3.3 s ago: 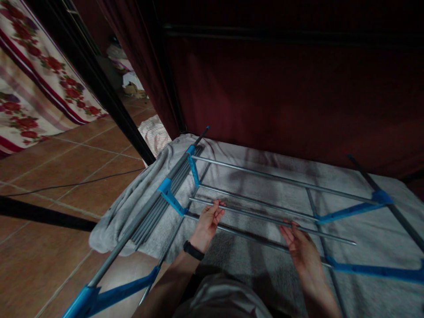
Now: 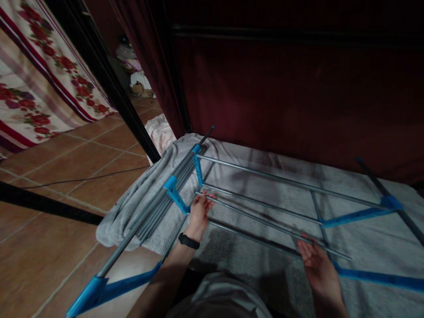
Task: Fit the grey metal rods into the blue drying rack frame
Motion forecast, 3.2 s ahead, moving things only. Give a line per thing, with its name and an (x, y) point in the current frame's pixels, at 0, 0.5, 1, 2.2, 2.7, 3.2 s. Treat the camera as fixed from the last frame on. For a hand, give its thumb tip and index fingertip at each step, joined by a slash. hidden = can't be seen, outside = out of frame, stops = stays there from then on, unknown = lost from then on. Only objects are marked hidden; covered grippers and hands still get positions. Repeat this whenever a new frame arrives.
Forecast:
grey metal rod: (255, 217) (255, 216) (246, 211) (239, 176) (258, 209) (263, 216)
left hand: (207, 193)/(205, 195) (216, 199)/(214, 200) (233, 201)/(228, 201) (246, 201)/(247, 192) (248, 215)/(253, 209) (239, 215)/(241, 211)
right hand: (313, 243)/(312, 243) (308, 236)/(305, 238) (314, 239)/(313, 240) (271, 239)/(263, 244) (302, 229)/(298, 225) (327, 228)/(325, 227)

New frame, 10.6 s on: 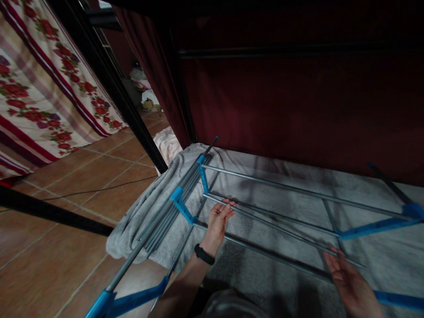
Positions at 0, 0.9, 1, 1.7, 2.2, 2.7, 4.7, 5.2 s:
left hand: (231, 206)/(229, 203) (239, 211)/(235, 210) (241, 213)/(236, 211) (238, 213)/(232, 213) (237, 212)/(231, 214) (240, 213)/(233, 215) stops

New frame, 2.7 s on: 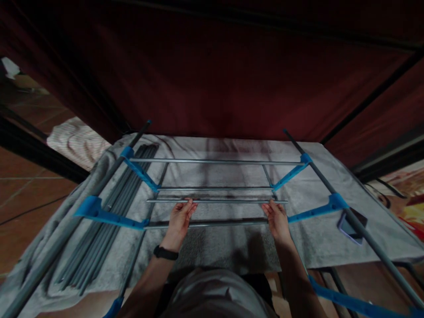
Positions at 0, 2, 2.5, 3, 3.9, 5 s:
left hand: (194, 200)/(187, 205) (193, 203)/(190, 204) (192, 202)/(189, 203) (191, 202)/(188, 204) (205, 218)/(209, 217) (204, 214)/(213, 205)

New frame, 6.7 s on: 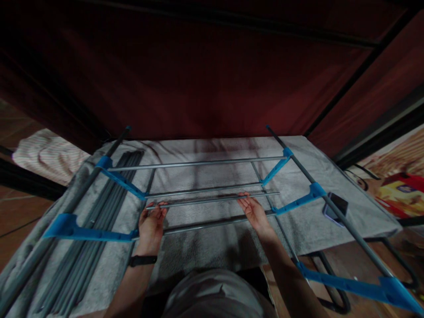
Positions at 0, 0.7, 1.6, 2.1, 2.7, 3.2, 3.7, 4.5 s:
grey metal rod: (217, 200) (214, 200) (216, 202) (216, 204) (216, 205) (215, 204) (213, 201) (201, 202)
left hand: (160, 207)/(154, 205) (180, 205)/(175, 209) (195, 215)/(199, 211) (196, 216)/(200, 211) (197, 218)/(202, 214) (197, 215)/(200, 213) (175, 204)/(173, 209) (148, 208)/(148, 209)
right hand: (247, 197)/(248, 196) (247, 197)/(248, 196) (250, 196)/(250, 196) (250, 197)/(249, 196) (250, 197)/(250, 196) (251, 196)/(250, 196) (250, 195)/(249, 194) (261, 192)/(264, 196)

